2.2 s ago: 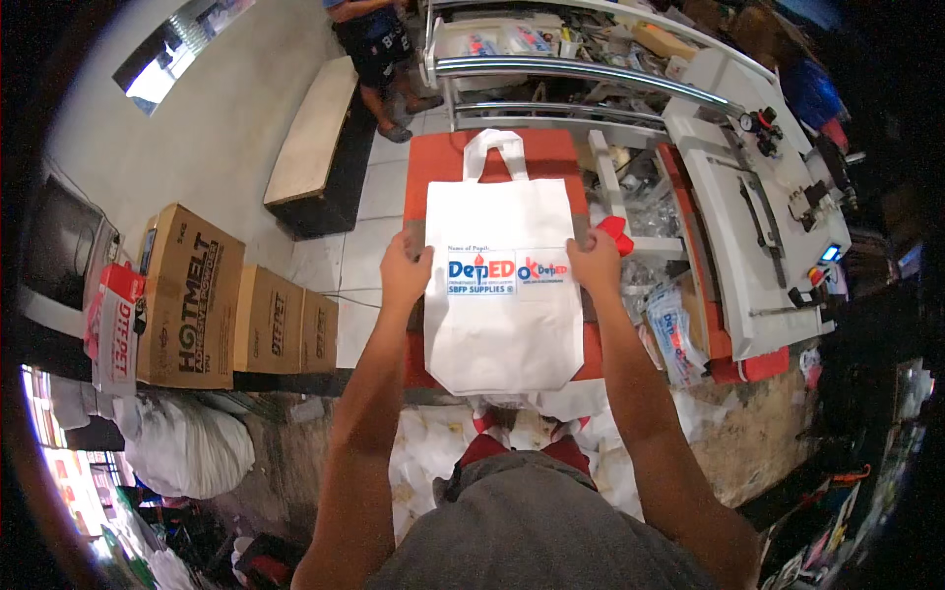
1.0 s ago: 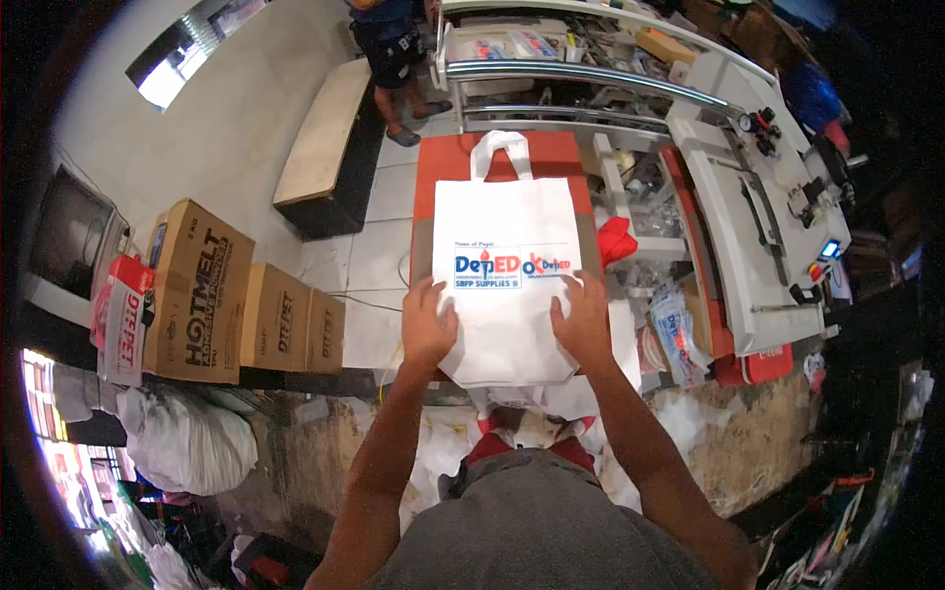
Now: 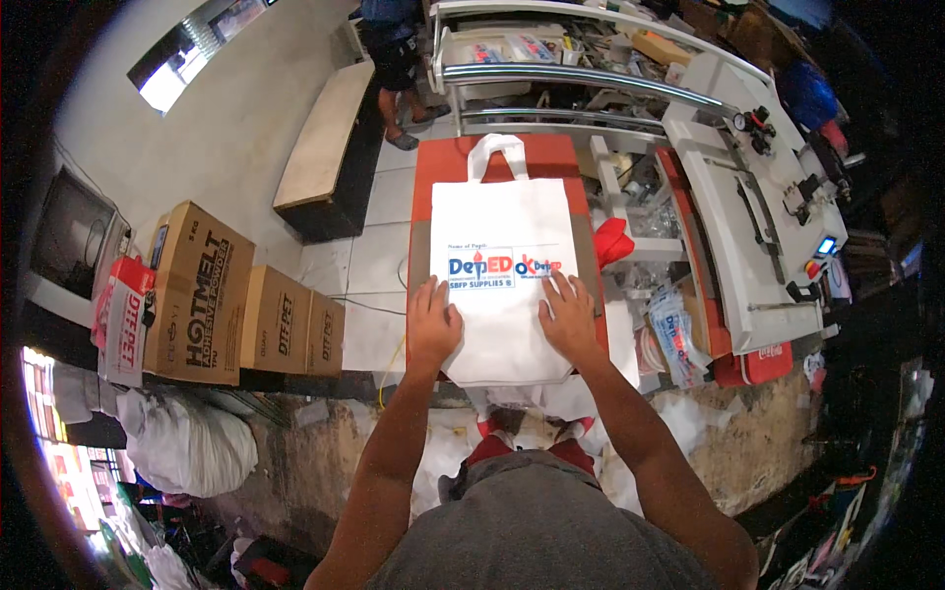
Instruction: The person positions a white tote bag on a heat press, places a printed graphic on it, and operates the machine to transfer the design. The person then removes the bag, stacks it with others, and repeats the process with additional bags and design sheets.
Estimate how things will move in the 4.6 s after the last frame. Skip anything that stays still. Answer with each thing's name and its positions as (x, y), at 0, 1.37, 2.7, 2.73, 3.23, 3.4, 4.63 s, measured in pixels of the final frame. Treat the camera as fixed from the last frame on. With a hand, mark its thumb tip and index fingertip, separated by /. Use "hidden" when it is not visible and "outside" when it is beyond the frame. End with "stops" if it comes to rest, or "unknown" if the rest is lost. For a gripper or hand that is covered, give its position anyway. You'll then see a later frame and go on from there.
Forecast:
white sliding heat press head: (760, 217) (755, 212) (498, 231) (499, 230) (485, 216) stops
printed transfer film: hidden hidden (749, 259) (749, 259) (749, 259) (749, 259) (661, 241)
left hand: (451, 309)/(443, 286) (407, 463)/(403, 462) (530, 553)/(530, 554) (529, 552)/(529, 554) (531, 520)/(528, 521) (557, 480)/(552, 480) (637, 246)/(625, 249)
right hand: (545, 307)/(549, 282) (768, 290)/(788, 280) (525, 318)/(513, 292) (531, 320)/(521, 291) (741, 338)/(741, 329) (771, 327)/(772, 321) (767, 282)/(776, 267)

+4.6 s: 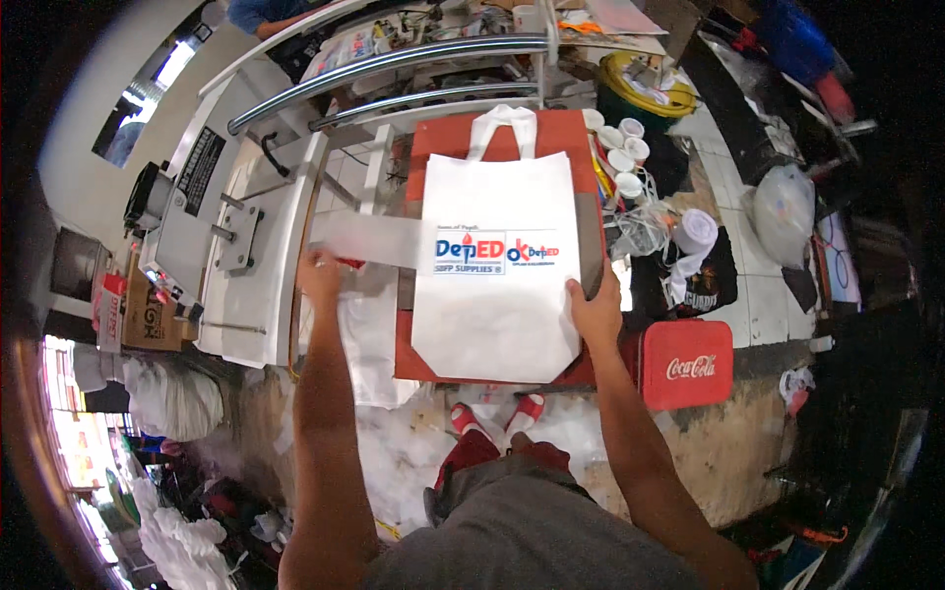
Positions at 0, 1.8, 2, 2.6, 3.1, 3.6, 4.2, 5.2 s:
white tote bag: (369, 339) (369, 339) (369, 339) (369, 349) (321, 433) (493, 207) (500, 260) (497, 264)
left hand: (330, 251)/(327, 253) (379, 422)/(378, 421) (380, 508)/(380, 508) (343, 473)/(356, 472) (220, 391)/(198, 357) (396, 260)/(400, 232) (429, 307)/(423, 281) (425, 293)/(409, 270)
right hand: (572, 284)/(610, 261) (608, 390)/(619, 384) (443, 382)/(457, 375) (389, 365)/(396, 362) (379, 367)/(386, 346) (596, 247)/(591, 230) (573, 293)/(571, 277) (573, 284)/(594, 266)

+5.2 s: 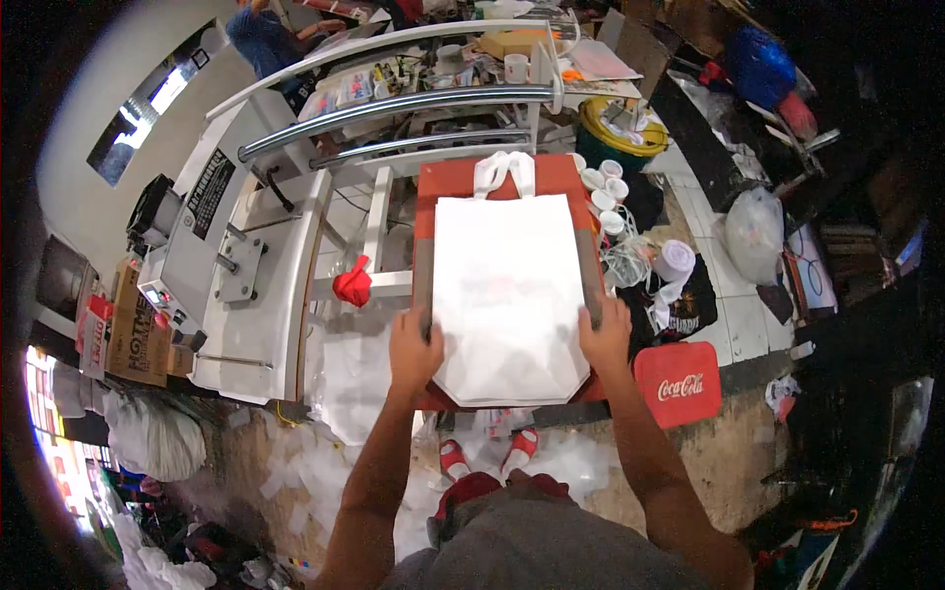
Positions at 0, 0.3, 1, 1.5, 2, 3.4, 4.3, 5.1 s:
printed transfer film: hidden hidden hidden hidden hidden (537, 372) (509, 283) (509, 286)
left hand: (439, 327)/(423, 305) (441, 353)/(432, 345) (443, 354)/(433, 343) (377, 454)/(371, 445) outside (462, 368)/(461, 355) (464, 324)/(457, 301) (463, 328)/(457, 307)
right hand: (578, 312)/(595, 294) (579, 340)/(593, 328) (578, 342)/(590, 321) (594, 411)/(596, 411) (509, 400)/(539, 394) (617, 345)/(614, 338) (553, 319)/(562, 293) (554, 322)/(562, 295)

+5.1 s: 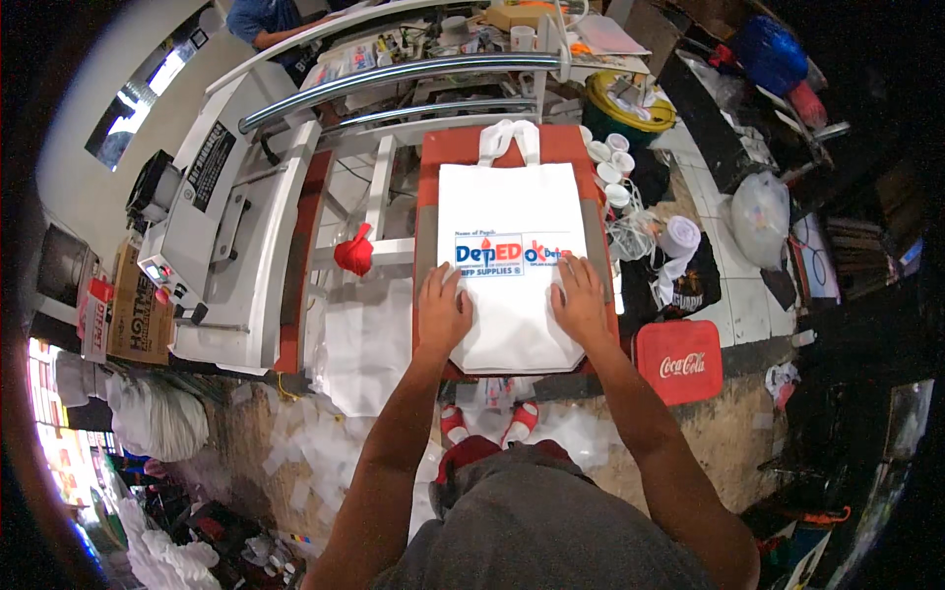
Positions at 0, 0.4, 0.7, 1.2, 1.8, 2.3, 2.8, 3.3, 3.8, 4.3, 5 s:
white sliding heat press head: (211, 229) (211, 229) (211, 229) (211, 229) (211, 229) (223, 224) (245, 246) (320, 246) (406, 237) (448, 236) (460, 225)
left hand: (463, 294)/(457, 274) (462, 299)/(457, 275) (461, 299)/(456, 273) (460, 300)/(456, 274) (279, 326)/(261, 313) (221, 312)/(212, 304) (253, 432)/(243, 422) (341, 496)/(339, 493) (349, 483)/(349, 486) (330, 492)/(332, 489) (209, 338)/(202, 321)
right hand: (556, 290)/(565, 263) (556, 294)/(566, 267) (556, 294)/(566, 266) (558, 294)/(567, 265) (648, 312)/(657, 298) (655, 322)/(661, 312) (280, 403)/(261, 382) (282, 413)/(262, 394) (368, 422)/(346, 405) (396, 401)/(397, 393) (231, 328)/(247, 294)

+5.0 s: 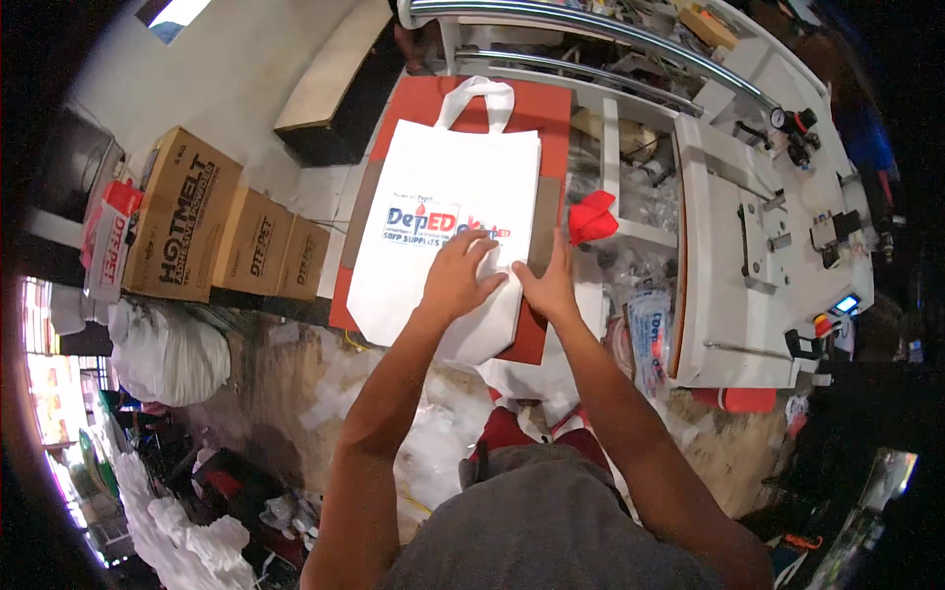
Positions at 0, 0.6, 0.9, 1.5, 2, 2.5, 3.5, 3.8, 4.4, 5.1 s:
printed transfer film: (446, 224) (321, 205) (297, 333) hidden hidden hidden hidden hidden hidden hidden
white tote bag: (569, 347) (569, 347) (569, 347) (563, 333) (555, 433) (498, 581) (451, 237) (449, 239) (455, 235) (448, 238)
left hand: (498, 272)/(493, 248) (268, 218)/(268, 223) (325, 379)/(320, 383) (422, 436)/(419, 438) (468, 426)/(475, 423) (408, 500)/(405, 478) (380, 251)/(384, 222) (379, 253)/(382, 223) (428, 194)/(425, 159) (384, 291)/(383, 256)
right hand: (520, 265)/(561, 230) (523, 271)/(565, 238) (581, 304)/(601, 300) (579, 351)/(611, 347) (600, 466)/(604, 451) (640, 512)/(646, 493) (533, 263)/(535, 248) (530, 265)/(539, 247) (489, 202)/(507, 170) (497, 305)/(517, 268)

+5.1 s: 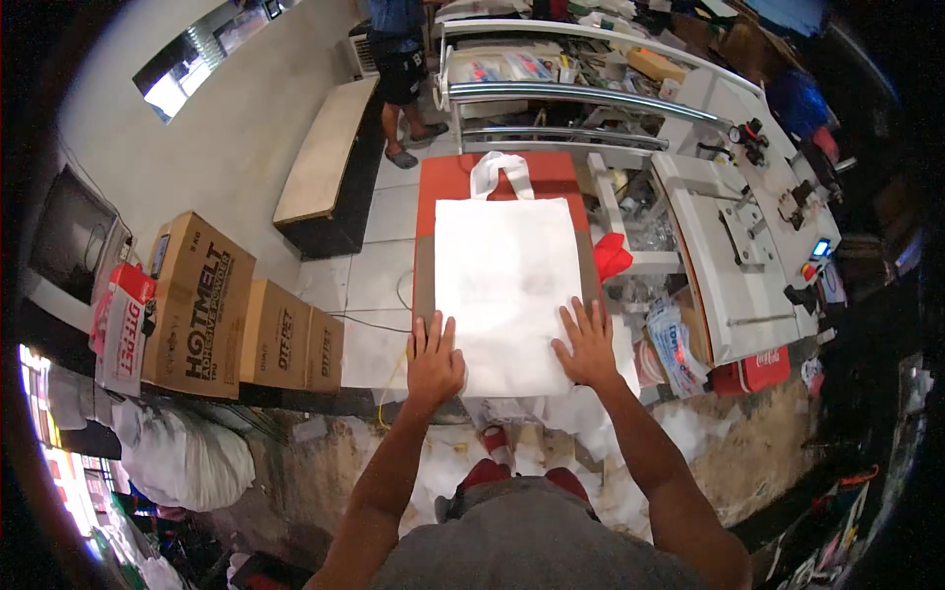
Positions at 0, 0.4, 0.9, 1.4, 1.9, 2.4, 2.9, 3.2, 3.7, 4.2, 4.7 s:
printed transfer film: hidden hidden hidden hidden hidden (618, 423) (502, 281) stops
left hand: (456, 353)/(450, 321) (454, 351)/(449, 319) (378, 443)/(362, 433) (463, 524)/(455, 520) (467, 512)/(460, 508) (592, 450)/(586, 431) (446, 276)/(434, 262) (451, 305)/(446, 286) (464, 318)/(463, 297) stops
right hand: (557, 344)/(566, 310) (555, 342)/(564, 309) (658, 396)/(659, 395) (686, 381)/(691, 381) (694, 385)/(698, 384) (649, 400)/(645, 396) (559, 267)/(571, 252) (551, 310)/(562, 287) (538, 323)/(550, 294) stops

